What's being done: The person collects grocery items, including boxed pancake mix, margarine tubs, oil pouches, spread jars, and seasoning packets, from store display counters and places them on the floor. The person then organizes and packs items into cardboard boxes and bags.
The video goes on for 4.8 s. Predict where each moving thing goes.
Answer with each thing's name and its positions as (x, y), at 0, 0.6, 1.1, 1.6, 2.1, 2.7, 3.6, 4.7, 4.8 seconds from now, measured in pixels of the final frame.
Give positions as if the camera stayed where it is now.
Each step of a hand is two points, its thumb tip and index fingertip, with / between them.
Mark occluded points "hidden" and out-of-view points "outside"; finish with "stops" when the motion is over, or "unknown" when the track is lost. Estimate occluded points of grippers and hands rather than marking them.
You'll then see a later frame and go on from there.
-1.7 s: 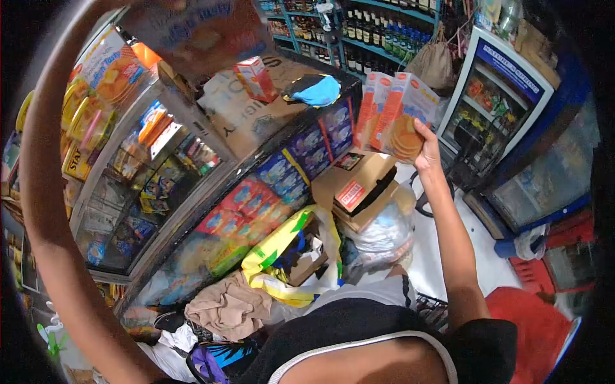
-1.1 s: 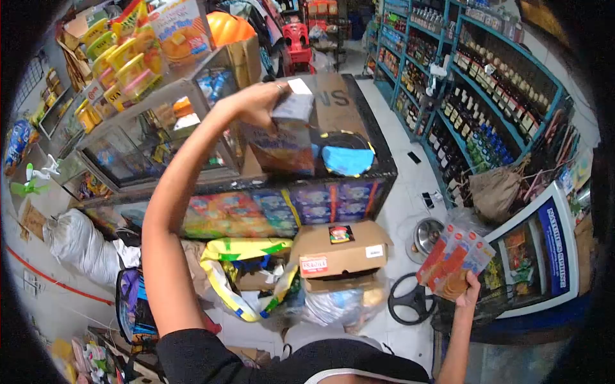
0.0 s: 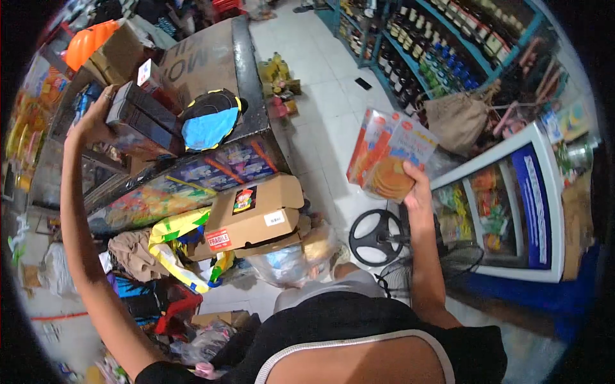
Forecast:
pair of small hotcake mix boxes: (389, 156) (425, 163) (382, 100) (312, 63) (303, 59) (293, 51) (319, 48) (318, 6) (312, 1)
pair of large hotcake mix boxes: (144, 123) (146, 127) (143, 133) (148, 118) (148, 126) (137, 126) (139, 102) outside (272, 1)
left hand: (116, 136)/(121, 87) (115, 137)/(123, 85) (119, 130)/(115, 89) (122, 80)/(121, 76) (114, 92)/(120, 81) (109, 104)/(120, 85) (120, 72)/(127, 55) outside outside
right hand: (404, 164)/(402, 148) (436, 172)/(433, 157) (390, 105)/(386, 98) (314, 61)/(314, 61) (306, 56)/(302, 58) (300, 50)/(294, 51) (322, 45)/(321, 50) (318, 7)/(322, 5) (313, 2)/outside

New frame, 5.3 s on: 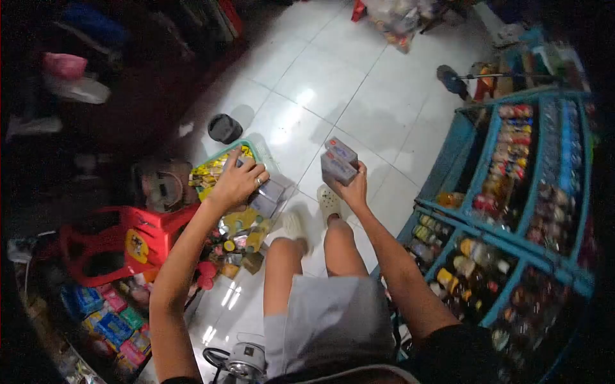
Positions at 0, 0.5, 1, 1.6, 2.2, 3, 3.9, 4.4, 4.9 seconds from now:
pair of small hotcake mix boxes: (339, 163) (277, 126) (275, 131) stops
pair of large hotcake mix boxes: (266, 194) (267, 149) (264, 143) stops
small red hotcake mix box: (89, 379) (89, 379) (89, 379) (89, 379) (89, 379) outside outside outside outside
left hand: (253, 180)/(261, 170) (263, 144)/(274, 135) (265, 166)/(270, 146) outside outside outside outside outside unknown
right hand: (334, 179)/(356, 161) (280, 137)/(287, 120) (297, 164)/(297, 146) (182, 353)/(169, 335) outside outside unknown

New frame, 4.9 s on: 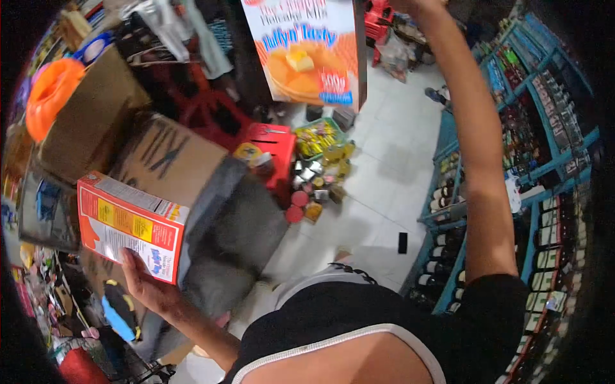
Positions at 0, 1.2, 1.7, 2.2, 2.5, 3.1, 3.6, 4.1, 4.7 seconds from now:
small red hotcake mix box: (131, 227) (362, 113) (349, 128) (351, 126) (351, 126) hidden hidden hidden hidden
500g hotcake mix box: (306, 48) (370, 125) (351, 136) (354, 136) (354, 136) (354, 136) hidden hidden hidden
left hand: (118, 256)/(124, 234) (364, 122)/(357, 123) (355, 138)/(347, 137) (367, 135)/(366, 136) (384, 107)/(379, 105) (392, 152)/(386, 150) (294, 277)/(285, 273) (101, 334)/(92, 326) (57, 317)/(52, 308)
right hand: outside (377, 120)/(379, 117) (358, 131)/(361, 128) (383, 116)/(381, 115) (412, 91)/(407, 92) (390, 130)/(381, 136) (286, 225)/(272, 234) (74, 251)/(79, 250) unknown

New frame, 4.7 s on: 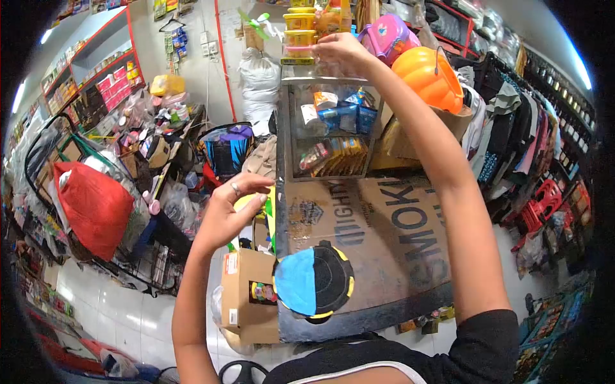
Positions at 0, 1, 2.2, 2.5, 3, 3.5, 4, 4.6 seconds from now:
short stack of margarine tubs on a flat yellow box: (300, 35) (309, 30) (432, 137) (432, 139) (427, 151) (445, 173) (474, 220) (514, 292)
tall stack of five margarine tubs: (303, 5) (303, 5) (303, 20) (301, 24) (292, 15) (281, 12) (324, 91) (498, 209)
left hand: (263, 199)/(271, 184) (241, 151)/(248, 145) (310, 44)/(303, 37) (308, 44)/(302, 39) (300, 35)/(293, 31) (289, 36)/(279, 31) (330, 128)/(313, 109) (457, 247)/(456, 215)
right hand: (311, 48)/(316, 51) (302, 20)/(315, 22) (435, 154)/(438, 125) (435, 155)/(438, 126) (431, 171)/(430, 138) (449, 198)/(447, 157) (477, 243)/(476, 208) (509, 305)/(516, 279)

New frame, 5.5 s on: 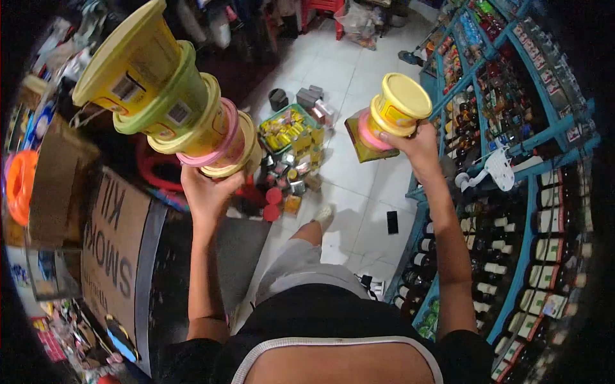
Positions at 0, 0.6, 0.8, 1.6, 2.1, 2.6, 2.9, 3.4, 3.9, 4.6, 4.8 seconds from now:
short stack of margarine tubs on a flat yellow box: (389, 117) (414, 46) (405, 31) (321, 14) (298, 57) (301, 70) (300, 74) (301, 78) (301, 78) (301, 78) hidden
tall stack of five margarine tubs: (178, 106) outside outside outside (292, 50) (298, 64) (298, 71) (299, 68) (299, 68) hidden hidden
left hand: (241, 169)/(212, 141) (335, 21)/(318, 9) (342, 14)/(323, 5) (309, 18)/(299, 19) (298, 61)/(292, 65) (305, 78)/(299, 79) (305, 84)/(298, 89) (321, 80)/(317, 84) (334, 30)/(329, 33) (376, 21)/(372, 24) (403, 50)/(401, 56)
right hand: (382, 135)/(391, 108) (412, 49)/(413, 43) (406, 33)/(407, 26) (322, 15)/(319, 10) (301, 58)/(296, 53) (304, 71)/(299, 67) (303, 76)/(298, 71) (315, 69)/(305, 66) (322, 8)/(314, 11) (353, 0)/(353, 4) (358, 22)/(357, 27)

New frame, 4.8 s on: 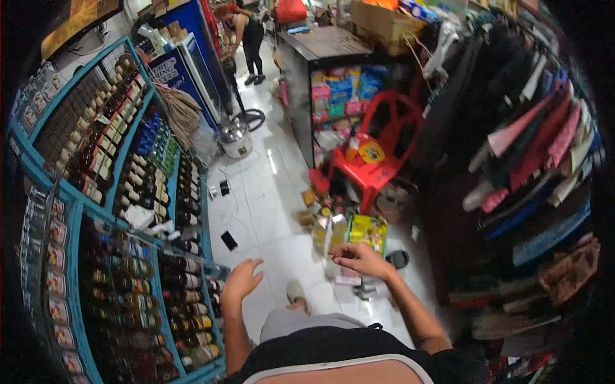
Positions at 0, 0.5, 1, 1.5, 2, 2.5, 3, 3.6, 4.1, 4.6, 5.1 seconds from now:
left hand: (259, 273)/(258, 261) (220, 186)/(221, 181) (209, 106)/(210, 103) (224, 59)/(225, 59) (261, 33)/(263, 32) (290, 19)/(292, 20) (298, 13)/(299, 14) (312, 9)/(312, 10) (303, 10)/(303, 11) (314, 8)/(314, 9) (345, 12)/(345, 14)
right hand: (336, 260)/(331, 255) (267, 148)/(266, 148) (255, 70)/(254, 73) (257, 38)/(257, 39) (273, 21)/(273, 21) (289, 19)/(291, 19) (296, 13)/(298, 14) (300, 12)/(302, 12) (294, 10)/(296, 10) (298, 8)/(299, 8) (331, 2)/(332, 2)

